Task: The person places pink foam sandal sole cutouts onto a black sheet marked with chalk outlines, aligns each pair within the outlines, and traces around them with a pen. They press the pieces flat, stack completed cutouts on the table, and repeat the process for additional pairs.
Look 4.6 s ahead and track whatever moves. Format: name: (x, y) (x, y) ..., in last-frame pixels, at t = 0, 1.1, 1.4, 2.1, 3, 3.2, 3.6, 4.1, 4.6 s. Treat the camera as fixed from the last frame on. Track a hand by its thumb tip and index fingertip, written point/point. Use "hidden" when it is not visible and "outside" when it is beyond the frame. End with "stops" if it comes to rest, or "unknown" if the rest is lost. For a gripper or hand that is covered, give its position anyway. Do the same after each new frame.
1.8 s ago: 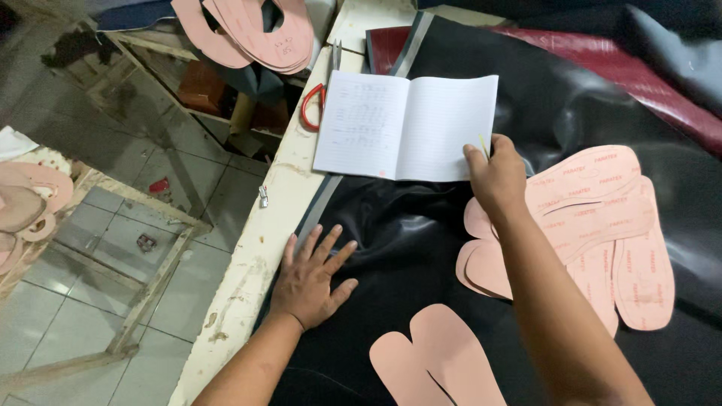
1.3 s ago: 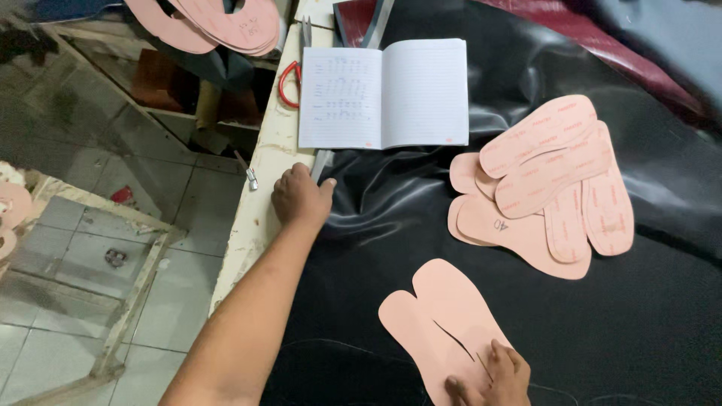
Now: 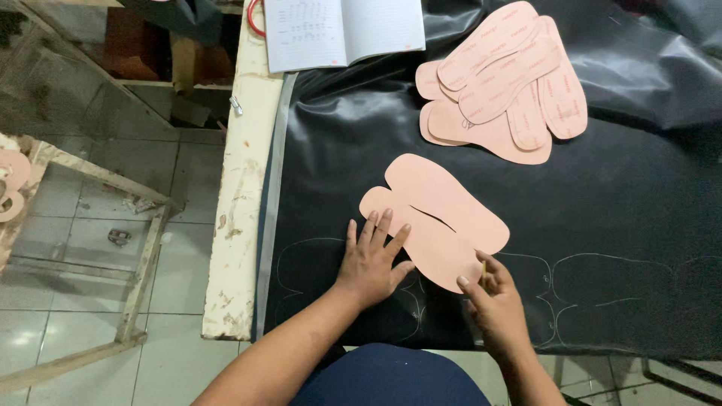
pink double-sole template: (434, 221) (358, 193) (360, 194) (356, 194) stops
thin yellow pen: (484, 270) (438, 215) (440, 220) (434, 220) (437, 222) (437, 223) (433, 224) (425, 212) (359, 226)
left hand: (413, 267)/(409, 224) (302, 231)/(297, 209) (304, 233)/(299, 210) (301, 233)/(295, 211) (299, 234)/(294, 212) (298, 235)/(293, 214) (297, 235)/(292, 215) (399, 270)/(401, 233) (408, 267)/(402, 234)
right hand: (465, 284)/(478, 261) (422, 224)/(434, 209) (426, 234)/(436, 210) (424, 233)/(432, 208) (423, 235)/(429, 208) (423, 236)/(430, 211) (420, 234)/(429, 209) (422, 216)/(425, 210) (360, 224)/(360, 219)

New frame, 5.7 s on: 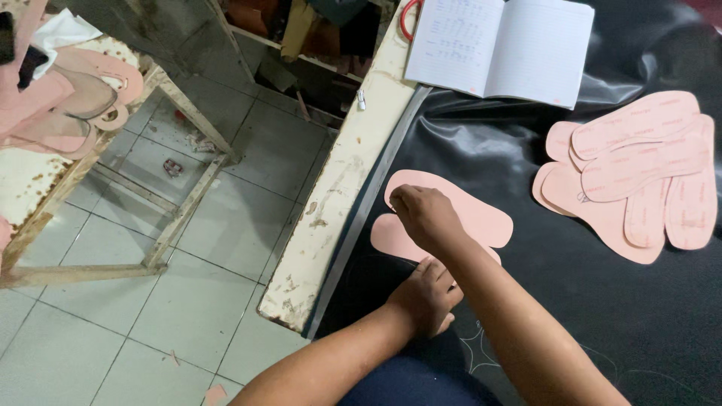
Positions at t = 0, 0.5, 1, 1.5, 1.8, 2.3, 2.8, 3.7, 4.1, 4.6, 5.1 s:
pink double-sole template: (442, 226) (442, 226) (442, 226) (442, 226) (442, 226) (442, 226) (442, 226) (442, 226) (436, 233) (531, 282) (565, 289)
thin yellow pen: hidden hidden (509, 235) (496, 263) (474, 298) (406, 277) (436, 236) (432, 242) (501, 284) (591, 344) (604, 331)
left hand: (451, 323)/(467, 281) (447, 320)/(464, 282) (436, 318)/(454, 280) (437, 307)/(447, 280) (454, 251)/(443, 264) (447, 245)/(448, 263) (426, 287)/(436, 277) (427, 286)/(440, 276) (425, 288)/(441, 274) (417, 275)/(433, 238) (464, 288)/(468, 262)
right hand: (394, 200)/(397, 201) (443, 173)/(449, 170) (512, 236)/(515, 232) (501, 268)/(503, 263) (473, 301)/(476, 296) (418, 280)/(415, 278) (442, 238)/(440, 235) (447, 247)/(442, 245) (490, 277)/(494, 275) (565, 333)/(579, 339) (578, 323)/(590, 319)

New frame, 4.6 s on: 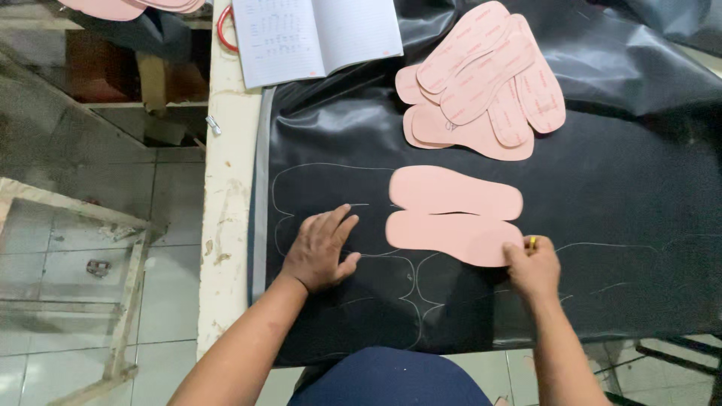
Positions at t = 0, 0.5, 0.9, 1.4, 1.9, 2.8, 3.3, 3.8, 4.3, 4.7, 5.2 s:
pink double-sole template: (455, 214) (473, 206) (472, 207) (474, 205) stops
thin yellow pen: (531, 242) (535, 226) (527, 223) (528, 220) (530, 220) (523, 218) (418, 225) (410, 206) (401, 176) (450, 153) (520, 186)
left hand: (355, 256)/(353, 216) (403, 247)/(396, 222) (397, 247)/(390, 224) (400, 246)/(393, 224) (402, 244)/(393, 222) (418, 243)/(429, 230) (461, 251)/(460, 227) (469, 248)/(468, 229) (462, 252)/(470, 228) (465, 253)/(471, 228) (455, 261)/(465, 230)
right hand: (508, 244)/(522, 243) (512, 230)/(521, 222) (505, 229)/(513, 219) (507, 226)/(515, 216) (506, 225)/(515, 216) (504, 225)/(515, 214) (420, 222)/(414, 218) (413, 205)/(409, 203) (403, 176)/(402, 174) (450, 147)/(451, 145) (522, 184)/(521, 181)

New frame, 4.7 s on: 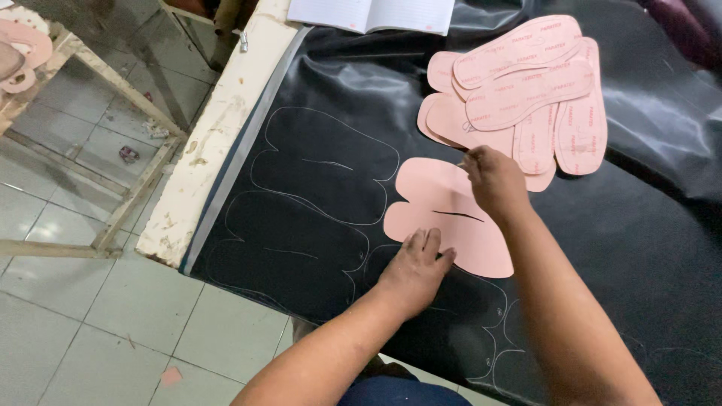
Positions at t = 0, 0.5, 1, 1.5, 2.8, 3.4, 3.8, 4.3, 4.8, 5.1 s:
pink double-sole template: (453, 214) (453, 214) (453, 214) (453, 214) (453, 214) (453, 214) (445, 220) (571, 272) (571, 267) (569, 265)
thin yellow pen: (464, 165) (522, 227) (514, 267) (437, 256) (454, 223) (452, 234) (519, 274) (634, 340) (618, 319) (620, 318)
left hand: (435, 271)/(452, 248) (422, 273)/(445, 248) (419, 275)/(440, 252) (441, 213)/(431, 241) (413, 255)/(420, 249) (411, 256)/(420, 249) (408, 254)/(418, 242) (401, 245)/(404, 217) (475, 279)/(479, 252) (475, 278)/(478, 252)
right hand: (465, 158)/(468, 158) (525, 225)/(527, 222) (515, 272)/(517, 267) (437, 262)/(438, 253) (460, 226)/(460, 224) (465, 234)/(457, 234) (495, 266)/(500, 265) (604, 326)/(623, 323) (593, 312)/(607, 300) (591, 310)/(605, 300)

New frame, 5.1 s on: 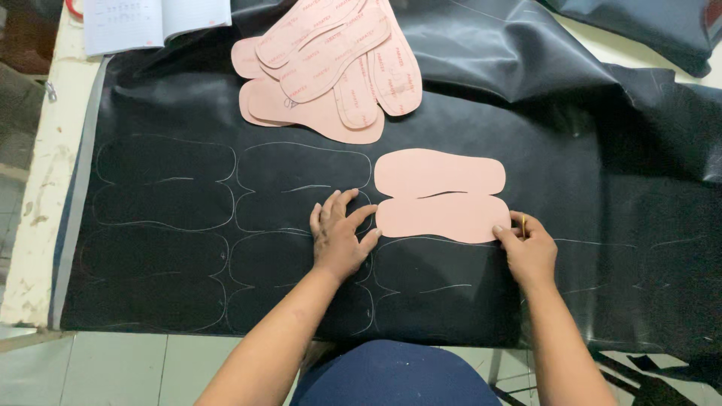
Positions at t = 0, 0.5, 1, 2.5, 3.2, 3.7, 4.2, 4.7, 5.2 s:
thin yellow pen: (523, 227) (521, 226) (518, 227) (384, 205) (391, 154) (500, 159) (499, 192) (510, 237) (408, 237)
left hand: (379, 235)/(374, 211) (377, 236)/(373, 212) (374, 238)/(372, 214) (418, 255)/(426, 238) (421, 248)/(429, 225) (411, 254)/(424, 225) (408, 253)/(422, 225) (414, 247)/(417, 235) (436, 207)/(429, 210)
right hand: (497, 228)/(510, 215) (496, 229)/(508, 218) (494, 230)/(506, 217) (384, 198)/(386, 197) (390, 153)/(393, 152) (502, 156)/(502, 156) (497, 191)/(497, 191) (506, 241)/(508, 238) (407, 242)/(408, 233)

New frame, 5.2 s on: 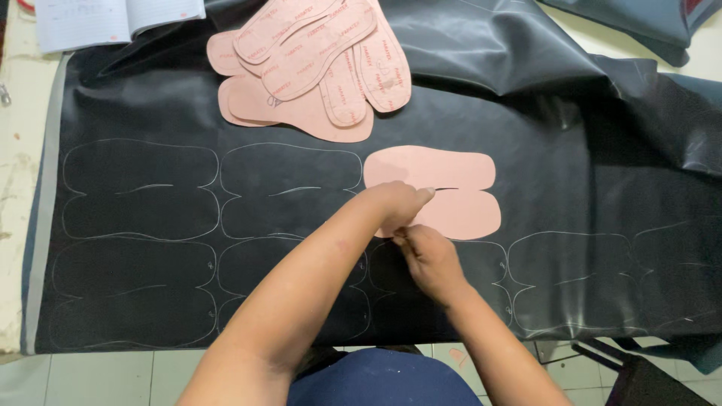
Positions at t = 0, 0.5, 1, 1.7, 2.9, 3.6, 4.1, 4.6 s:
pink double-sole template: (432, 191) (432, 191) (432, 191) (432, 191) (533, 187) (520, 190) stops
thin yellow pen: (399, 235) (378, 228) (423, 196) (453, 184) (599, 222) outside outside (718, 130)
large black leather sheet: (367, 150) (367, 150) (367, 150) (367, 150) (367, 150) (374, 152) (423, 148) (390, 145)
left hand: (425, 202)/(418, 205) (425, 188)/(410, 215) (394, 243)/(407, 215) (393, 241)/(404, 217) (388, 248)/(380, 212) (426, 253)/(408, 223) (417, 250)/(395, 221) (439, 257)/(420, 227)
right hand: (398, 239)/(399, 231) (376, 231)/(376, 225) (432, 194)/(427, 193) (448, 184)/(449, 182) (578, 220)/(590, 214) (719, 208)/outside (709, 202)/outside outside

